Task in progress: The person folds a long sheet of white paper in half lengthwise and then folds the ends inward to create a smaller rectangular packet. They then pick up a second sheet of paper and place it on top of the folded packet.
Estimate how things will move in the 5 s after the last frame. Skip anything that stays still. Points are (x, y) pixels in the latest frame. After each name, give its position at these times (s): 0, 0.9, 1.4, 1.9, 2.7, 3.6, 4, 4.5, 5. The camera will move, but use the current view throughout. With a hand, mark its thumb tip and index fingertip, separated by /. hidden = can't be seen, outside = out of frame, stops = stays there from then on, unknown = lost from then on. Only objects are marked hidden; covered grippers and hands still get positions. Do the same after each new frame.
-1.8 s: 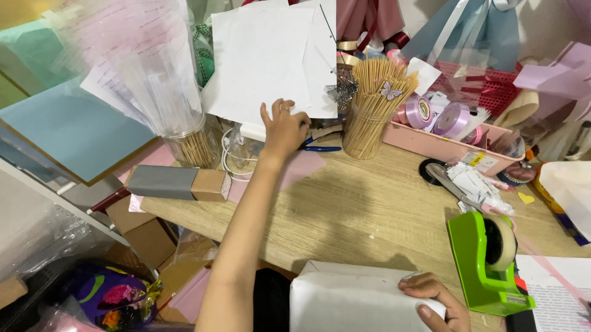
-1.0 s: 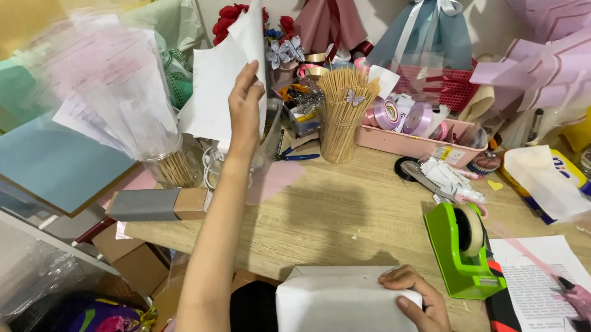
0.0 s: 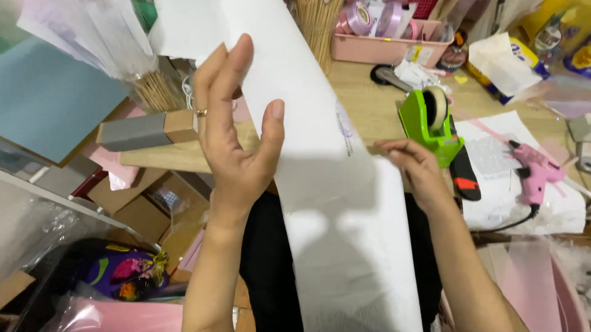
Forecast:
white hole-punched paper sheet: (300, 115) (126, 264) (300, 230) (354, 228) (354, 230) (351, 226) (350, 221) (350, 221) (370, 210)
left hand: (274, 102)/(241, 50) outside (187, 270)/(192, 281) (260, 248)/(262, 259) (255, 242)/(267, 259) (255, 239)/(266, 257) (255, 233)/(265, 240) (252, 236)/(262, 242) (263, 238)/(266, 235)
right hand: (390, 158)/(384, 150) (304, 239)/(308, 250) (428, 181)/(445, 159) (453, 224)/(453, 220) (456, 214)/(446, 219) (456, 203)/(449, 220) (453, 199)/(446, 214) (455, 197)/(448, 213) (480, 208)/(476, 230)

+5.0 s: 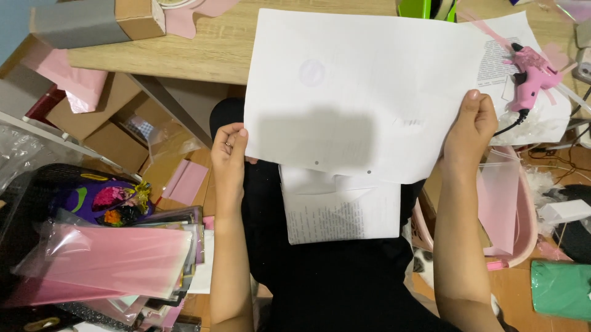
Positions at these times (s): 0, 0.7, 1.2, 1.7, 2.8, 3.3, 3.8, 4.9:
white hole-punched paper sheet: (360, 97) (366, 83) (341, 108) (306, 103) (290, 87) (284, 80) (285, 86) (292, 111)
left hand: (243, 131)/(246, 130) (295, 167)/(314, 147) (294, 145)/(298, 140) (263, 152)/(268, 149) (252, 156)/(230, 127) (330, 150)/(315, 117) (330, 147)/(315, 118) (326, 150)/(312, 117)
right hand: (478, 92)/(467, 118) (450, 135)/(451, 128) (409, 150)/(412, 138) (371, 182)/(373, 172) (347, 177)/(357, 166) (342, 173)/(350, 168) (341, 173)/(343, 166) (343, 197)/(342, 180)

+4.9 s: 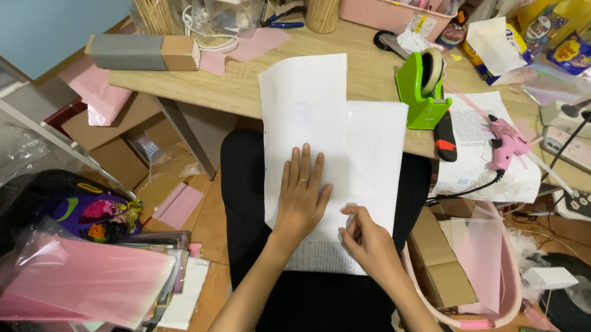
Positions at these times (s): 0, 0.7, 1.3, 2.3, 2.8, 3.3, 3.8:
white hole-punched paper sheet: (304, 148) (302, 144) (300, 140) (298, 139) (299, 137) (298, 136) (300, 131)
piece of clear tape: hidden hidden (444, 88) (443, 106) (434, 126) (373, 164) (350, 166)
left hand: (330, 185)/(321, 155) (340, 172)/(343, 144) (346, 169)/(346, 138) (345, 169)/(346, 138) (345, 167)/(345, 136) (344, 165)/(341, 135) (342, 164)/(343, 139)
right hand: (342, 231)/(342, 215) (342, 233)/(341, 215) (443, 94)/(454, 88) (442, 112)/(446, 113) (437, 127)/(439, 127) (389, 166)/(377, 159) (362, 168)/(354, 160)

